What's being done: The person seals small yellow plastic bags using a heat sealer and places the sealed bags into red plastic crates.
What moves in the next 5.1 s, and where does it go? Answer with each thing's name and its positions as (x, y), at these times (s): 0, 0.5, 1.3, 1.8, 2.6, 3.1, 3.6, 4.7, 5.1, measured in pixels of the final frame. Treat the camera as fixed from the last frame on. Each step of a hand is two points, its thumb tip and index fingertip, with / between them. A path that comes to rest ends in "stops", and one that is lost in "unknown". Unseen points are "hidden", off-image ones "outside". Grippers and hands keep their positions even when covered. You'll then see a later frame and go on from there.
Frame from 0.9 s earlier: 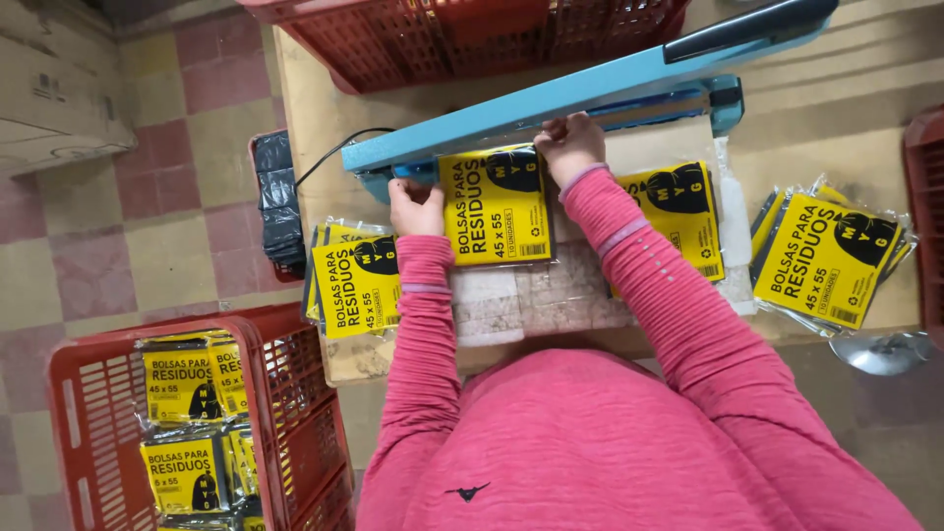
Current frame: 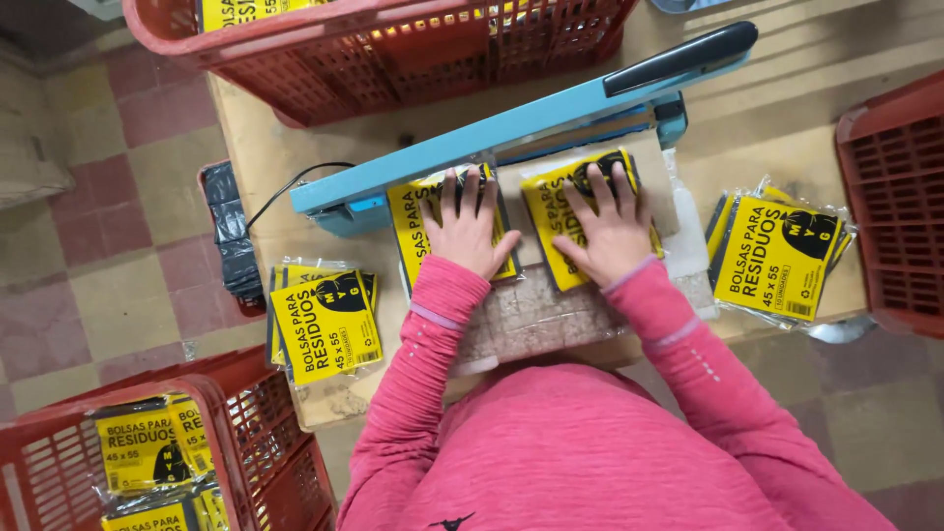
yellow packet of trash bags: (590, 215) (572, 197) (570, 202) (570, 202) (570, 202) (570, 202) (554, 189) hidden hidden
blue heat sealer with lever arm: (524, 122) (524, 122) (524, 122) (491, 144) (495, 148) (495, 141) (490, 129) stops
stack of yellow packets: (779, 257) (779, 257) (779, 257) (779, 257) (779, 257) (779, 257) (779, 257) (786, 254) (768, 240)
left hand: (517, 235)/(490, 181) (511, 235)/(489, 183) (512, 232)/(487, 182) (553, 246)/(544, 197) (449, 249)/(391, 220) (441, 233)/(390, 214) (417, 257)/(407, 239) (735, 243)/(730, 189) (753, 205)/(698, 190)
right hand: (556, 242)/(567, 187) (536, 218)/(552, 164) (530, 155)/(534, 140) (547, 114)/(579, 89) (545, 129)/(574, 102) (596, 69)/(591, 68) (573, 204)/(621, 160) (803, 264)/(835, 238) (774, 252)/(800, 237)

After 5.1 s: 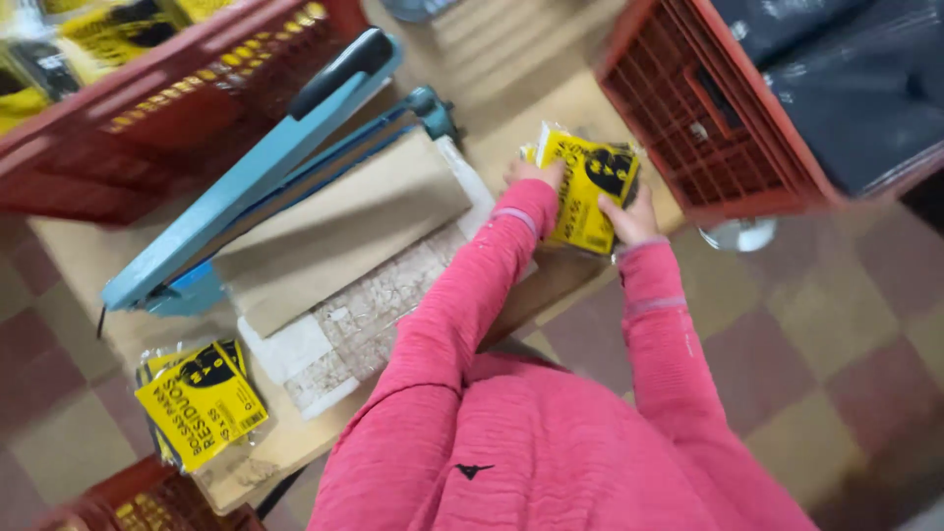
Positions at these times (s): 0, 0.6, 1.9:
stack of yellow packets: (587, 189) (653, 193) (210, 382)
left hand: (564, 163)/(522, 165) (650, 191)/(627, 106) (205, 374)/(154, 389)
right hand: (603, 197)/(624, 177) (646, 210)/(619, 173) (248, 375)/(257, 341)

